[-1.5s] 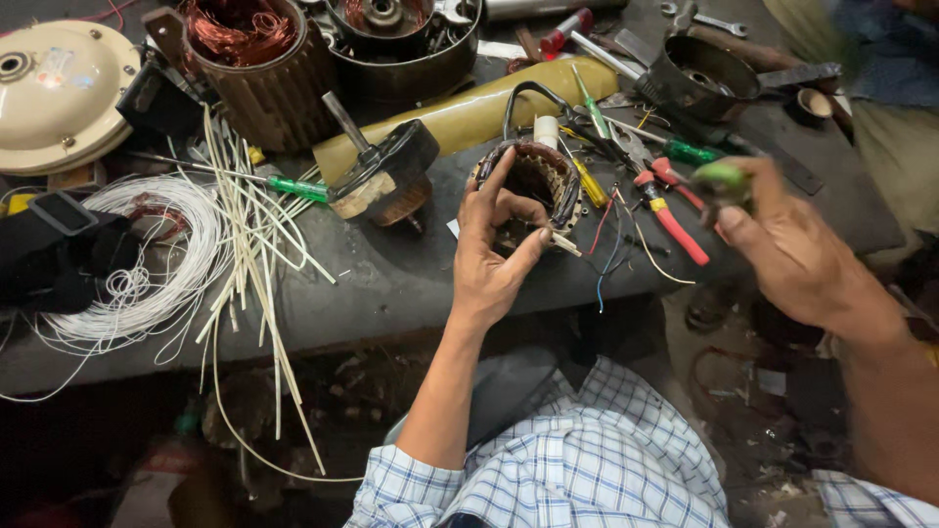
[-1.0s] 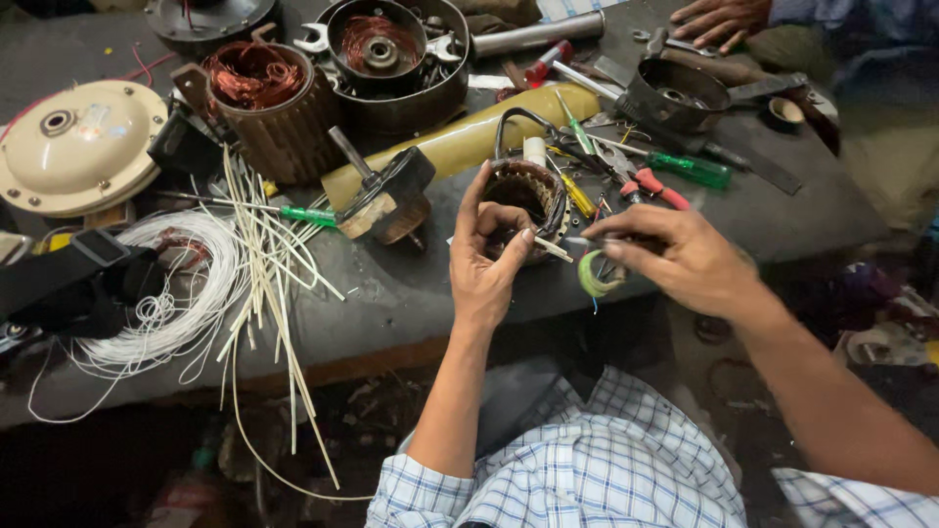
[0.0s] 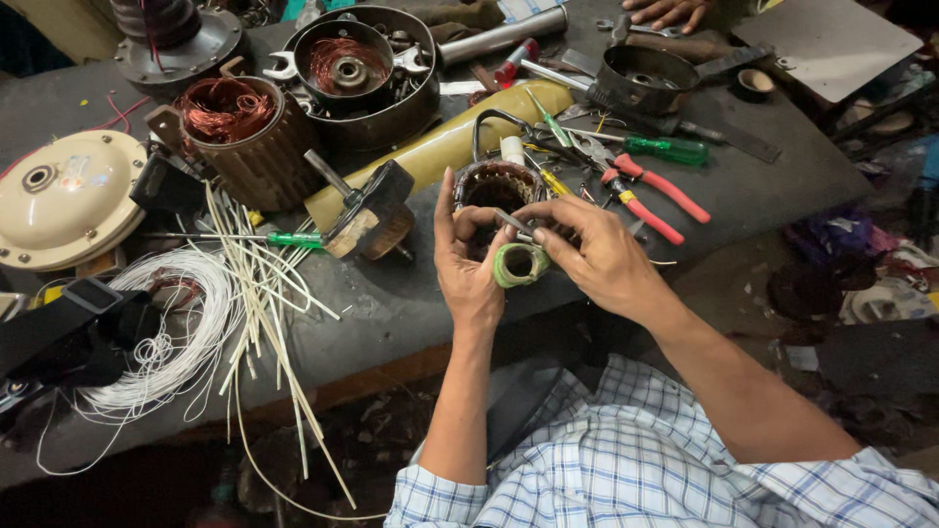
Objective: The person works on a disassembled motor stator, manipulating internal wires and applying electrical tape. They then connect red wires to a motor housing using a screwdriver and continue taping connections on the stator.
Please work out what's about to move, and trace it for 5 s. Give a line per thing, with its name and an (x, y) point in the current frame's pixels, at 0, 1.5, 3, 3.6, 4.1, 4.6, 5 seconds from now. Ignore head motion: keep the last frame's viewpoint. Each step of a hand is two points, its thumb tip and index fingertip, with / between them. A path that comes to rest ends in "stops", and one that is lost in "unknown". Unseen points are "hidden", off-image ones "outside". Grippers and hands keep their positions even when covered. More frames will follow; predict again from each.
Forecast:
green-handled scissors: (552, 249) (570, 242) (566, 242) (565, 248) (567, 249) (565, 251) (563, 256)
right hand: (536, 236)/(522, 216) (553, 220)/(535, 206) (555, 221)/(539, 202) (550, 226)/(532, 207) (551, 226)/(534, 210) (551, 232)/(533, 212) (549, 236)/(535, 216)

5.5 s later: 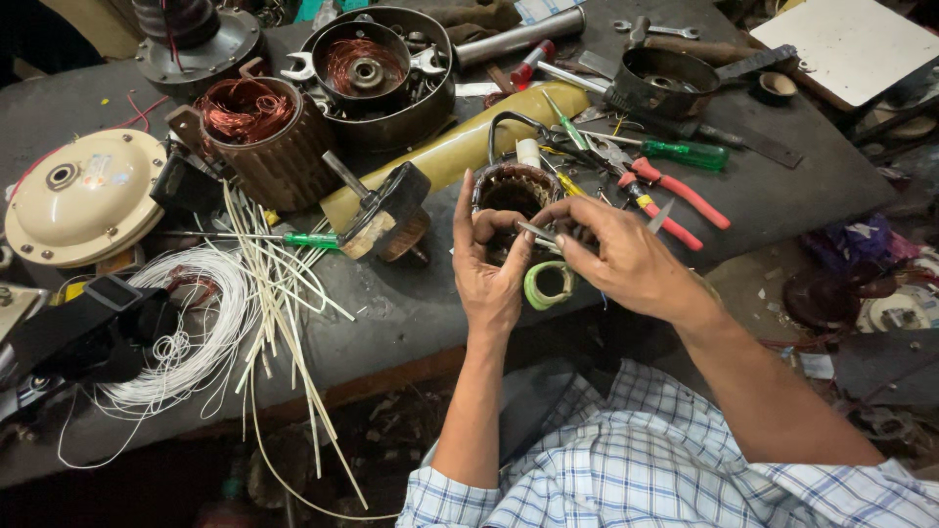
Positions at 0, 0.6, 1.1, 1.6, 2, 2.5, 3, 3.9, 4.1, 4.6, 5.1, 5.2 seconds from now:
green-handled scissors: (575, 261) (619, 238) (619, 172) (591, 163) (613, 171) (607, 176) (609, 180) (637, 205) (643, 236) (624, 245) stops
right hand: (562, 241)/(546, 218) (579, 225)/(555, 201) (572, 228)/(531, 205) (553, 224)/(530, 209) (564, 215)/(528, 195) (559, 220)/(532, 208) (558, 223)/(533, 209) (577, 192)/(545, 176) (573, 221)/(544, 194) (554, 226)/(537, 203) stops

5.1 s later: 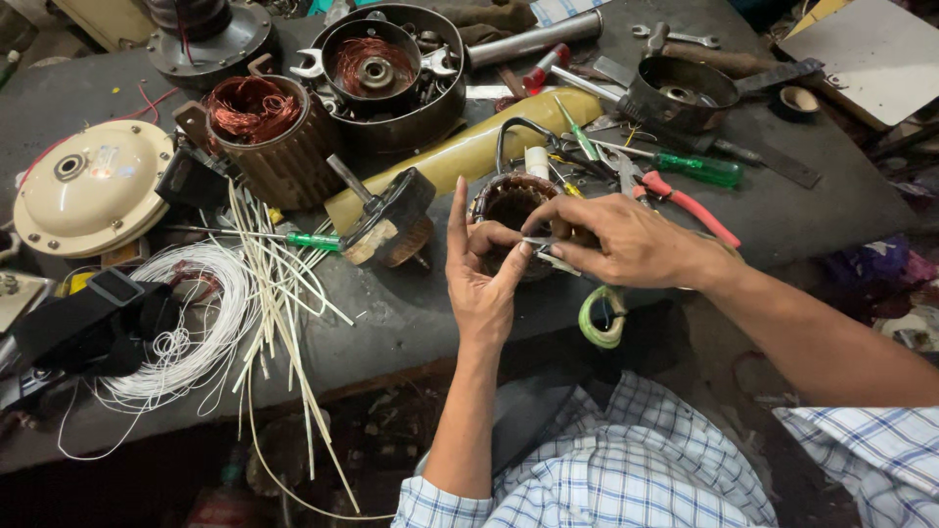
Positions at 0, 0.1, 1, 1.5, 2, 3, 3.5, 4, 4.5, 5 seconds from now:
green-handled scissors: (627, 271) (623, 271) (637, 252) (659, 228) (682, 215) (591, 177) (693, 119) (723, 118) (801, 153) (827, 166)
left hand: (529, 245)/(459, 183) (530, 245)/(459, 183) (531, 246)/(456, 183) (531, 248)/(459, 184) (525, 254)/(472, 184) (532, 252)/(480, 183) (522, 254)/(478, 186) (550, 311)/(543, 272) (616, 335)/(632, 297) (626, 315)/(639, 281)
right hand: (553, 251)/(532, 224) (550, 251)/(531, 226) (553, 248)/(535, 224) (602, 184)/(589, 156) (678, 238)/(626, 191) (558, 254)/(509, 227) (658, 134)/(661, 62) (708, 119)/(723, 48) (794, 137)/(816, 95) (754, 223)/(750, 196)

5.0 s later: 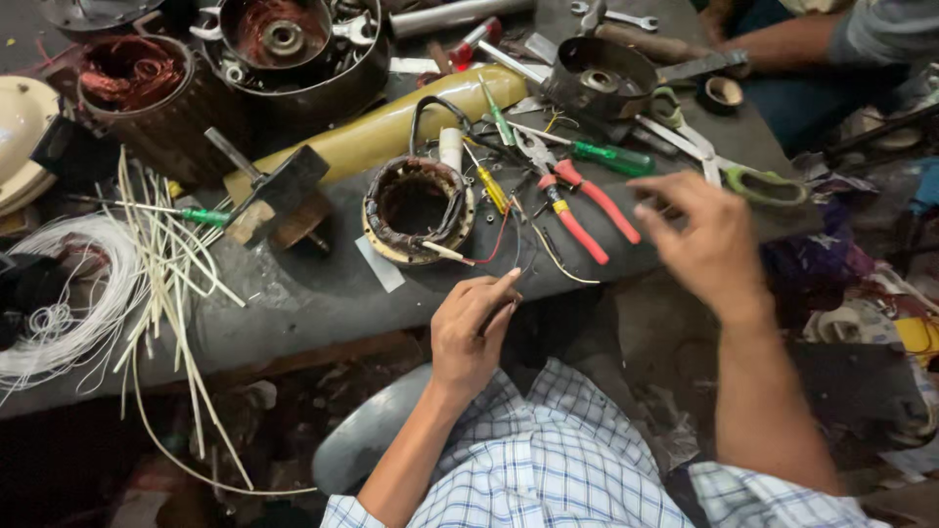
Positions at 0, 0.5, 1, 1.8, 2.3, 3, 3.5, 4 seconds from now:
green-handled scissors: (710, 158) (696, 153) (827, 151) hidden hidden (678, 300) (594, 322) (574, 308)
left hand: (507, 306)/(513, 272) (509, 302)/(517, 260) (521, 307)/(530, 270) (525, 321)/(538, 286) (520, 310)/(534, 274) (533, 300)/(528, 261) (520, 282)/(488, 219) (518, 282)/(473, 210)
right hand: (642, 214)/(640, 187) (693, 172)/(711, 132) (830, 171)/(864, 148) unknown

